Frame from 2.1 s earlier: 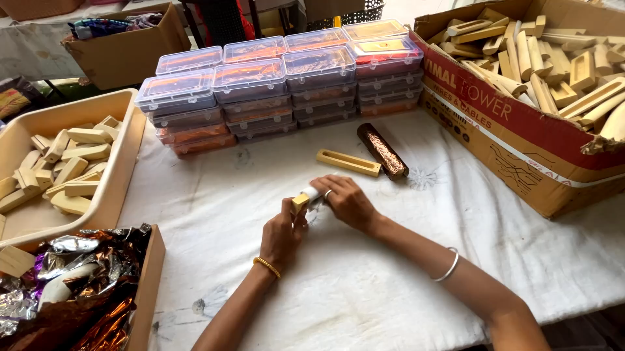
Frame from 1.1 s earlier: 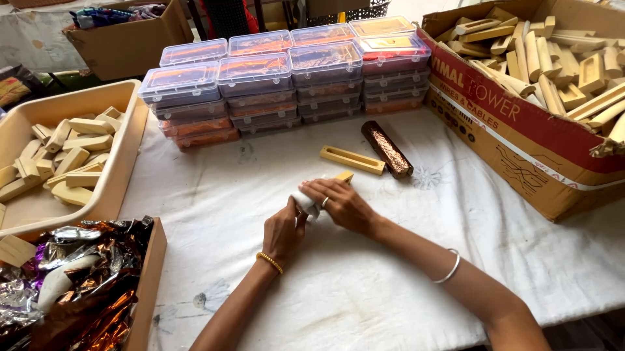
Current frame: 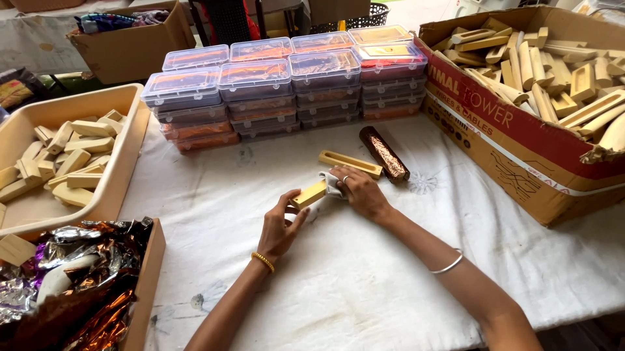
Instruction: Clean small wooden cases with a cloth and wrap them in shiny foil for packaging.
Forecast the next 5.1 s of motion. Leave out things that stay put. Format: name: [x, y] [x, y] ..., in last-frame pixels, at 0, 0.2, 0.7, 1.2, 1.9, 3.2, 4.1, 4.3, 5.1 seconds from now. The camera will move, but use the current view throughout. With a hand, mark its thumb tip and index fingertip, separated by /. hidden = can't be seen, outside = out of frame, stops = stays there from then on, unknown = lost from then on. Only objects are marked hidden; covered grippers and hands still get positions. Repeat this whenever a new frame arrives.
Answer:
small white cloth: [332, 183] [326, 188] [320, 196] [333, 189] [335, 185] [329, 184] [320, 189] [303, 205] [302, 214]
left hand: [307, 211]/[300, 191] [303, 209]/[296, 190] [310, 212]/[295, 188] [315, 220]/[302, 193] [300, 205]/[296, 195] [303, 213]/[295, 185] [296, 204]/[285, 182] [303, 212]/[293, 184] [304, 221]/[302, 192]
right hand: [337, 184]/[331, 170] [331, 189]/[325, 174] [324, 190]/[315, 185] [313, 201]/[306, 196] [325, 202]/[335, 171] [331, 181]/[325, 171] [323, 189]/[314, 179] [311, 206]/[300, 199] [313, 212]/[304, 206]

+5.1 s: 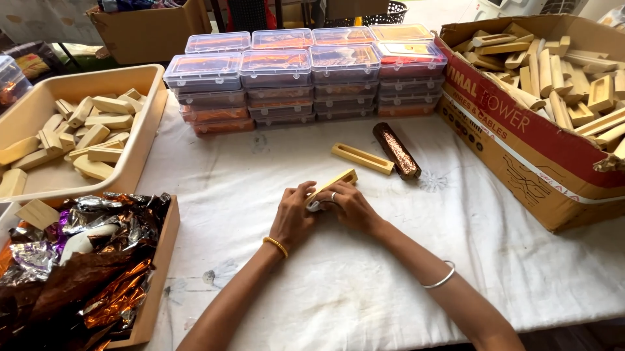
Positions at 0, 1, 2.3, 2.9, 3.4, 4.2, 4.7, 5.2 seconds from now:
small white cloth: [314, 204] [339, 187] [319, 198] [356, 174] [318, 189] [340, 181] [324, 192] [339, 183]
left hand: [315, 211]/[315, 183] [319, 209]/[319, 185] [314, 200]/[309, 186] [316, 202]/[309, 184] [320, 206]/[308, 175] [319, 204]/[314, 191] [318, 207]/[312, 196] [320, 206]/[317, 195]
right hand: [325, 203]/[317, 197] [339, 188]/[339, 180] [333, 191]/[328, 190] [355, 172]/[349, 165] [325, 198]/[316, 184] [346, 180]/[338, 173] [330, 195]/[319, 185] [341, 187]/[335, 177]

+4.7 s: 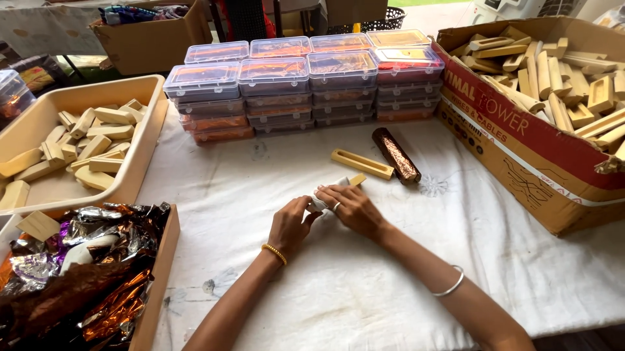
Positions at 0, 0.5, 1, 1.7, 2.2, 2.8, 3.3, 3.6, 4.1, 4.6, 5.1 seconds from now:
slotted wooden case: [337, 192] [334, 193] [336, 194] [335, 195] [329, 189] [327, 188] [328, 190] [328, 189] [332, 197] [322, 203] [339, 196]
small white cloth: [323, 198] [338, 188] [350, 184] [336, 195] [350, 181] [351, 184] [322, 198] [343, 184] [343, 187] [332, 194] [355, 170]
left hand: [318, 213]/[312, 202] [320, 212]/[316, 201] [318, 212]/[317, 203] [314, 208]/[313, 201] [314, 207]/[307, 191] [311, 205]/[308, 186] [319, 207]/[309, 184] [318, 205]/[314, 191] [325, 215]/[323, 205] [321, 216]/[315, 196] [323, 213]/[323, 194]
right hand: [329, 201]/[318, 191] [341, 193]/[335, 183] [356, 186]/[350, 175] [338, 197]/[335, 186] [359, 184]/[353, 171] [356, 184]/[351, 177] [327, 205]/[321, 188] [348, 192]/[344, 178] [343, 183]/[337, 175] [332, 189]/[329, 180] [356, 174]/[352, 173]

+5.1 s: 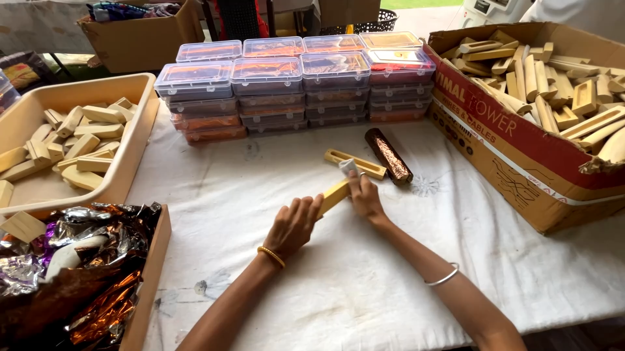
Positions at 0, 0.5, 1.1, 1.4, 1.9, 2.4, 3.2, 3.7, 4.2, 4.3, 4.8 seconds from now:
slotted wooden case: [333, 196] [336, 198] [331, 194] [323, 186] [331, 188] [334, 184] stops
small white cloth: [350, 170] [353, 170] [359, 166] [341, 183] [352, 173] [352, 176] [321, 204] [330, 194] [350, 177] [346, 177] [325, 207]
left hand: [317, 212]/[317, 193] [320, 215]/[319, 196] [320, 214]/[311, 196] [315, 208]/[303, 191] [326, 226]/[316, 185] [326, 223]/[318, 185] [323, 219]/[311, 184] [327, 221]/[313, 184] [323, 218]/[312, 188] [320, 218]/[308, 190] [309, 216]/[309, 192]
right hand: [350, 173]/[346, 172] [356, 171]/[348, 173] [365, 166]/[348, 172] [350, 176]/[331, 170] [355, 169]/[351, 168] [349, 173]/[345, 174] [317, 208]/[316, 203] [328, 192]/[325, 190] [346, 172]/[345, 173] [340, 176]/[340, 175] [322, 213]/[324, 197]

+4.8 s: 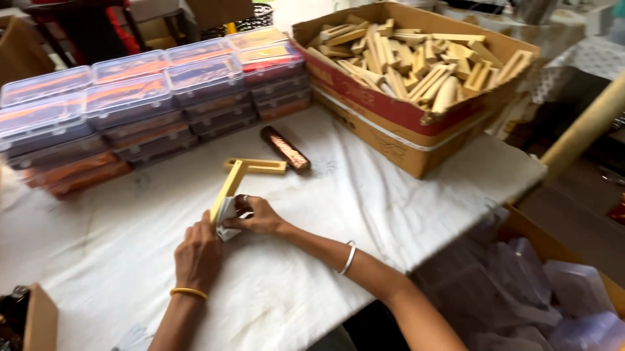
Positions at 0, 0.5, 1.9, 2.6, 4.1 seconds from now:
slotted wooden case: [228, 191] [188, 185] [244, 190] [241, 185] [229, 182]
small white cloth: [228, 218] [228, 183] [252, 181] [248, 179] [238, 196]
left hand: [214, 233]/[206, 210] [193, 214]/[208, 213] [242, 222]/[233, 225] [239, 219]/[230, 215] [237, 216]/[223, 212]
right hand: [227, 225]/[226, 208] [247, 181]/[231, 185] [254, 172]/[252, 165] [252, 170]/[248, 164] [239, 188]/[237, 180]

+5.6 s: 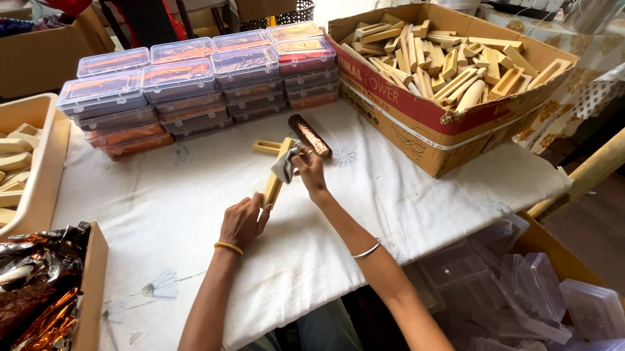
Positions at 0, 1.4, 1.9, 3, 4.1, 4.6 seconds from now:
small white cloth: [284, 166] [275, 182] [272, 192] [274, 196] [282, 173] [285, 174]
right hand: [291, 158]/[289, 153] [281, 172]/[279, 168] [278, 181]/[276, 172] [279, 189]/[280, 176] [289, 167]/[300, 146] [291, 167]/[300, 148]

